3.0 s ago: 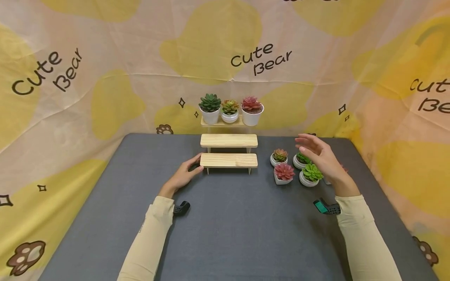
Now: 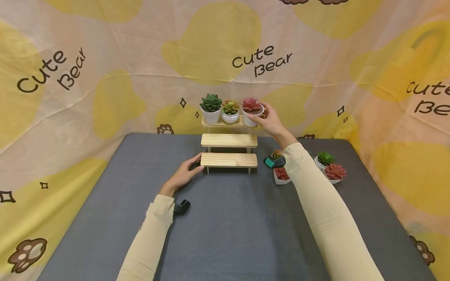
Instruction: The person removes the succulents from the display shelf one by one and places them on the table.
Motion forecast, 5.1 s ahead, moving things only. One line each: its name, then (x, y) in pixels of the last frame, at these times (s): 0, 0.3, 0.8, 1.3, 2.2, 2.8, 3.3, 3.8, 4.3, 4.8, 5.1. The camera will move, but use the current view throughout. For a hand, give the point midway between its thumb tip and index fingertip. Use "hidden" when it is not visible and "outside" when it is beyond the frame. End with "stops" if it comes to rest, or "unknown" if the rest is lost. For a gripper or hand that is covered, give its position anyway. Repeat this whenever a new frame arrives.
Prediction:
red succulent in round white pot: (252, 112) (253, 112) (257, 112) (260, 114) (263, 134) (268, 151) (277, 163) (287, 170) (293, 178) (293, 188) (291, 192)
right hand: (250, 109) (251, 109) (256, 109) (259, 113) (262, 132) (268, 150) (278, 162) (288, 169) (295, 178) (294, 188) (292, 192)

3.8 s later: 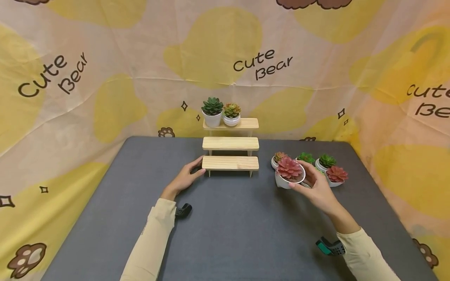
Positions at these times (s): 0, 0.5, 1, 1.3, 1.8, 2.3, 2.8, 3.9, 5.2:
red succulent in round white pot: (290, 173) (296, 181) (296, 191) (294, 195) stops
right hand: (290, 172) (297, 181) (297, 191) (294, 195) (294, 196) (299, 194) (297, 172) (256, 136) (231, 114)

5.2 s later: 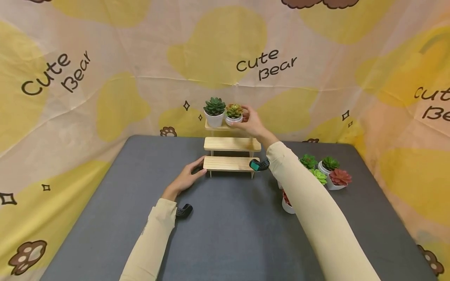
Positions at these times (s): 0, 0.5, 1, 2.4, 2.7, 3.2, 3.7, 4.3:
yellow-green succulent in ribbed white pot: (234, 115) (234, 115) (248, 111) (271, 130) (282, 136) (296, 150) (307, 164) (321, 181)
right hand: (233, 114) (231, 116) (244, 112) (266, 132) (276, 138) (291, 151) (301, 165) (319, 182)

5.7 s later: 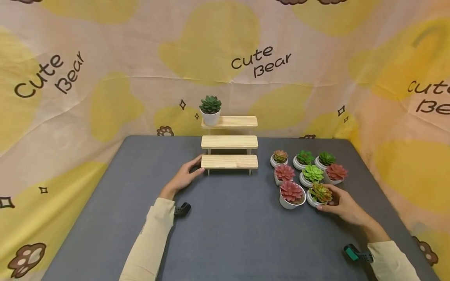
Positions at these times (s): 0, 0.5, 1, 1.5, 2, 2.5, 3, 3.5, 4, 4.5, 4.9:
right hand: (316, 197) (316, 198) (327, 189) (321, 171) (301, 158) (276, 148) (257, 138) (242, 130) (230, 119) (221, 112) (215, 107)

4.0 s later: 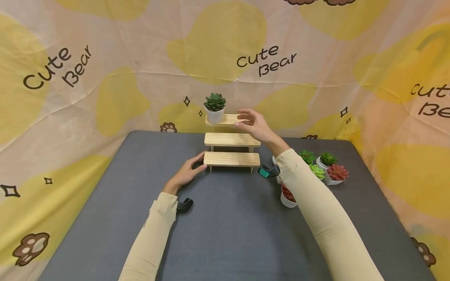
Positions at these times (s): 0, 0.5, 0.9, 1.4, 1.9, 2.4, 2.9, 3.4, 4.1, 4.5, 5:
dark green succulent in tall white pot: (214, 108) (214, 108) (214, 108) (214, 108) (214, 108) (214, 108) (226, 111) (238, 114) (249, 118) (258, 123) (265, 130)
right hand: (234, 117) (226, 110) (220, 105) (216, 105) (214, 109) (213, 109) (224, 111) (236, 114) (248, 119) (257, 125) (264, 132)

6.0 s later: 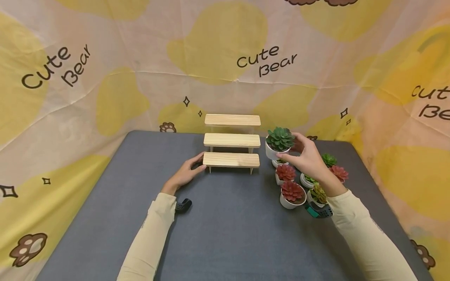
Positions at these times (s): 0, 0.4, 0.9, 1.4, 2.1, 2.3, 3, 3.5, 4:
dark green succulent in tall white pot: (278, 144) (286, 149) (298, 155) (311, 161) (327, 167) (330, 169) (342, 173) (348, 176) (350, 179)
right hand: (278, 144) (287, 149) (298, 156) (311, 164) (326, 172) (329, 173) (340, 175) (346, 177) (351, 181)

